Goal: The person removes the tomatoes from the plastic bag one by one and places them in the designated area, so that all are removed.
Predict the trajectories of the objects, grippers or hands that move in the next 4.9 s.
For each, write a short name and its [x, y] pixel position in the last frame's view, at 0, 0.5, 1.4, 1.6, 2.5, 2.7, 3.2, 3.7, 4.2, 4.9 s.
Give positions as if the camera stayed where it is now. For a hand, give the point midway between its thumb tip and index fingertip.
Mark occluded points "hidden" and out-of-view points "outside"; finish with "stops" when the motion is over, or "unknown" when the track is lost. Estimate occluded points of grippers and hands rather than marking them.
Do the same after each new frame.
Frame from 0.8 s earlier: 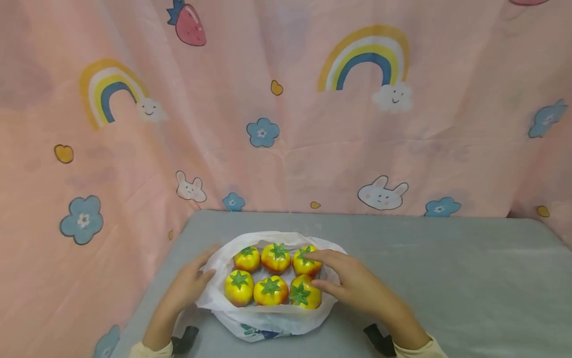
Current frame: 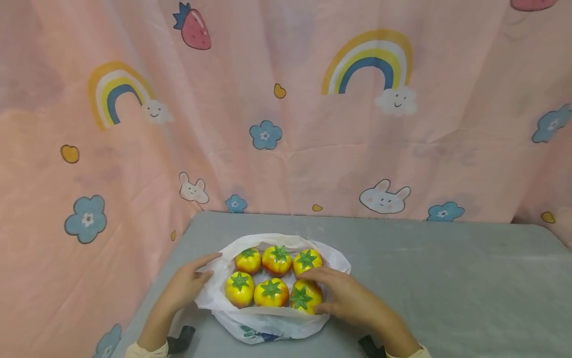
yellow-red tomato: [306, 296] [307, 299] [310, 292] [310, 293] [323, 277] [326, 276] [333, 272] [339, 266] [349, 258] [366, 257]
right hand: [312, 294] [313, 299] [317, 291] [316, 291] [327, 277] [329, 274] [335, 269] [345, 264] [358, 256] [376, 255]

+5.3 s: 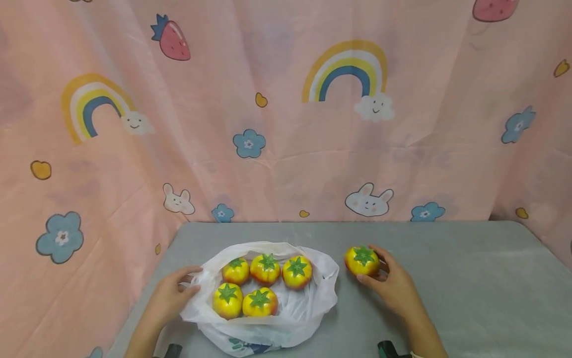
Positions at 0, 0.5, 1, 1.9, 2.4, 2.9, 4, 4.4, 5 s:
right hand: [371, 260] [372, 262] [371, 263] [371, 264] [373, 259] [335, 248] [292, 252] [299, 262] [306, 269]

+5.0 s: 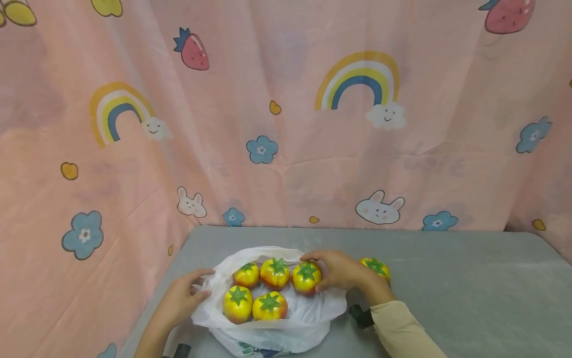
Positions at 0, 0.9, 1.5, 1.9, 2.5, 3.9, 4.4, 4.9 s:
yellow-red tomato: [307, 277] [305, 282] [304, 280] [306, 279] [308, 277] [327, 282] [332, 287] [341, 289]
right hand: [316, 274] [316, 280] [312, 280] [313, 277] [314, 276] [331, 280] [336, 284] [345, 286]

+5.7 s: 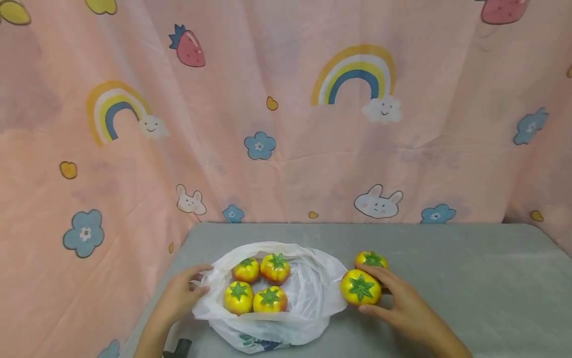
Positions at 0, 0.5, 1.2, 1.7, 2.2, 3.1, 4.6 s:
yellow-red tomato: [360, 288] [371, 283] [385, 274] [393, 262] [404, 257] [409, 269] [408, 270]
right hand: [363, 283] [374, 278] [388, 269] [395, 257] [409, 250] [415, 263] [414, 265]

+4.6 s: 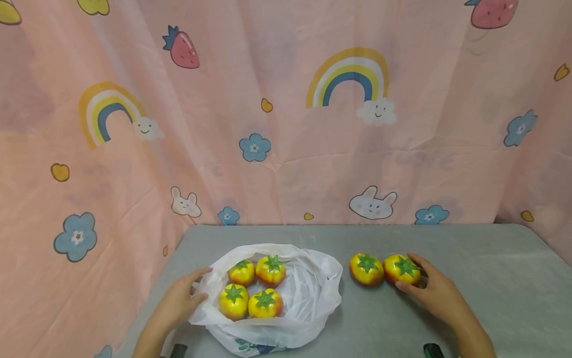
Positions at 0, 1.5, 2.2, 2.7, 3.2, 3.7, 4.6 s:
yellow-red tomato: [265, 304] [265, 305] [265, 304] [268, 304] [280, 299] [290, 295] [303, 290]
right hand: [408, 265] [274, 296] [273, 302] [277, 301] [288, 296] [297, 294] [309, 291]

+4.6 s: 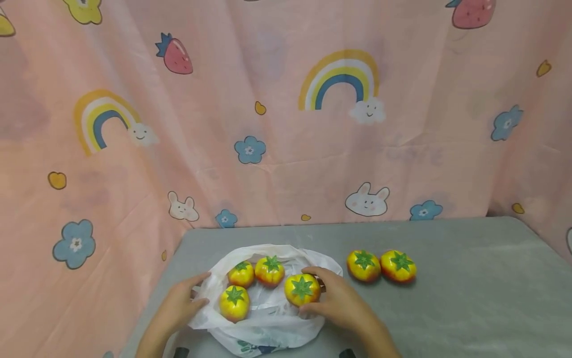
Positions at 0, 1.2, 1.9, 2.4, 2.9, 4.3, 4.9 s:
yellow-red tomato: [302, 289] [328, 285] [340, 284] [348, 281] [358, 273] [398, 255] [416, 253]
right hand: [307, 289] [334, 283] [344, 282] [352, 277] [361, 268] [404, 249] [426, 246]

